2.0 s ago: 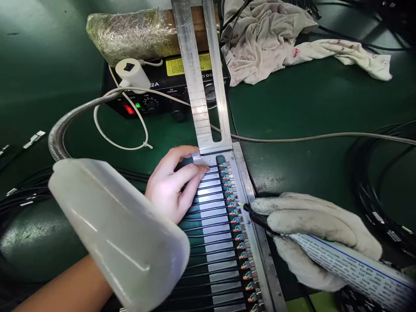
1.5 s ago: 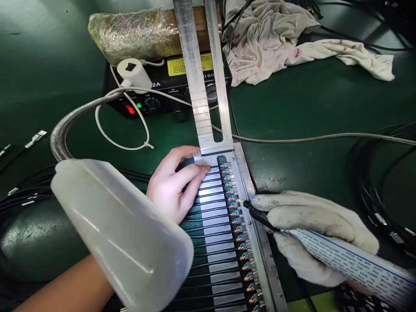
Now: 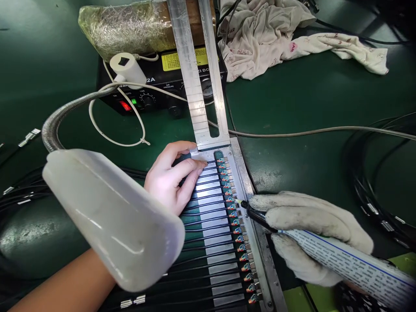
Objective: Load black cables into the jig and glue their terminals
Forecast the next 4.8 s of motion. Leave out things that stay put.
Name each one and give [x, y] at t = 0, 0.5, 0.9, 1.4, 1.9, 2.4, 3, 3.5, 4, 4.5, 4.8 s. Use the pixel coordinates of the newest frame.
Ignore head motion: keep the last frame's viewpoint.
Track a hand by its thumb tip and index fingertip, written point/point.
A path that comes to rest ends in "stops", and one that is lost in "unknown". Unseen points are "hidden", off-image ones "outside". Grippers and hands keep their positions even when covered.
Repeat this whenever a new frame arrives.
white glue tube with blue print and black nozzle: [334, 256] [335, 256] [337, 258] [338, 260] [335, 260] [330, 254] [357, 277] [345, 281] [348, 284] [349, 286] [350, 286]
right hand: [274, 230]/[273, 214] [274, 228]/[273, 213] [278, 229]/[273, 216] [280, 232]/[276, 220] [279, 232]/[276, 220] [279, 227]/[273, 215] [293, 237]/[291, 227] [281, 244]/[277, 234] [285, 247]/[278, 237] stops

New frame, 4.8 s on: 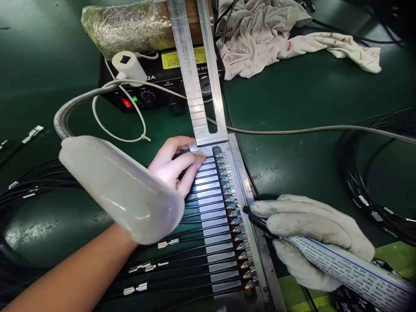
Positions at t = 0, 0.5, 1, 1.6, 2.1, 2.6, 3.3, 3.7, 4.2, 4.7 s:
white glue tube with blue print and black nozzle: [333, 262] [328, 255] [345, 284] [334, 272] [339, 278] [340, 279] [335, 274] [346, 281] [343, 292] [344, 295]
right hand: [279, 233]/[272, 224] [275, 226]/[268, 215] [287, 251]/[281, 238] [278, 240]/[272, 230] [281, 243]/[275, 235] [281, 244]/[275, 236] [280, 245]/[274, 231] [289, 248]/[284, 235] [283, 254]/[278, 243] [285, 255]/[279, 246]

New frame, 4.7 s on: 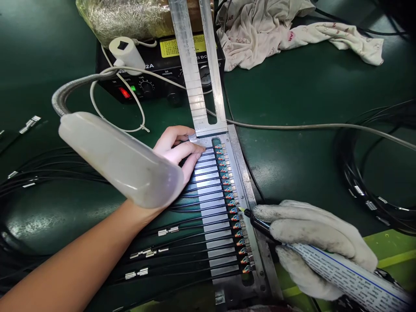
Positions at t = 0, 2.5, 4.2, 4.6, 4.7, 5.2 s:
white glue tube with blue print and black nozzle: [335, 270] hidden [358, 304] [347, 301] stops

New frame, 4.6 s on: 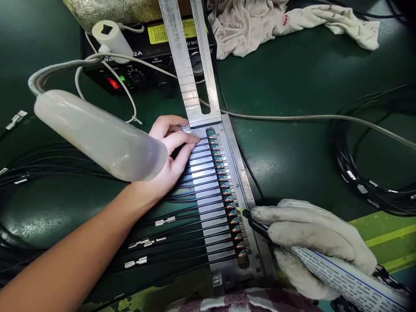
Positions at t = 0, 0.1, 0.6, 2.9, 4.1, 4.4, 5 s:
white glue tube with blue print and black nozzle: [333, 272] [332, 270] [332, 271] [341, 276] [341, 295] [342, 298] [345, 301]
right hand: [286, 242]/[275, 237] [286, 242]/[275, 237] [287, 244]/[275, 239] [279, 242]/[278, 238] [292, 262]/[279, 255] [289, 261]/[280, 257] [298, 269]/[282, 260]

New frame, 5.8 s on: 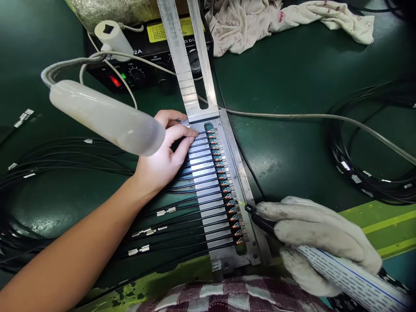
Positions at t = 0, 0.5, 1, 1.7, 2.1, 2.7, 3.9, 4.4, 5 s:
white glue tube with blue print and black nozzle: [337, 270] [331, 280] [334, 285] [333, 282] [331, 278] [340, 300] [344, 304] [341, 300] outside
right hand: [285, 244]/[280, 236] [305, 255]/[275, 248] [312, 256]/[280, 252] [303, 253]/[278, 249] [294, 252]/[278, 245] [283, 265]/[276, 256] [288, 267]/[282, 263] [296, 269]/[284, 261] [299, 280]/[293, 274]

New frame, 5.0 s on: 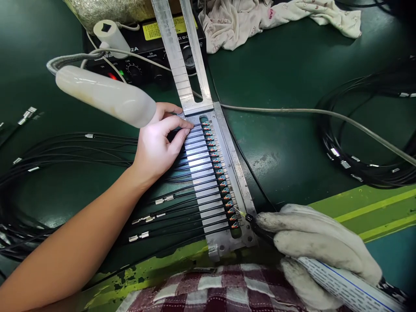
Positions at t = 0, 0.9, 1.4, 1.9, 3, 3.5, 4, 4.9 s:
white glue tube with blue print and black nozzle: [333, 281] [330, 281] [331, 283] [328, 279] hidden [333, 293] [338, 300] [337, 300]
right hand: [285, 251]/[279, 245] [281, 250]/[271, 244] stops

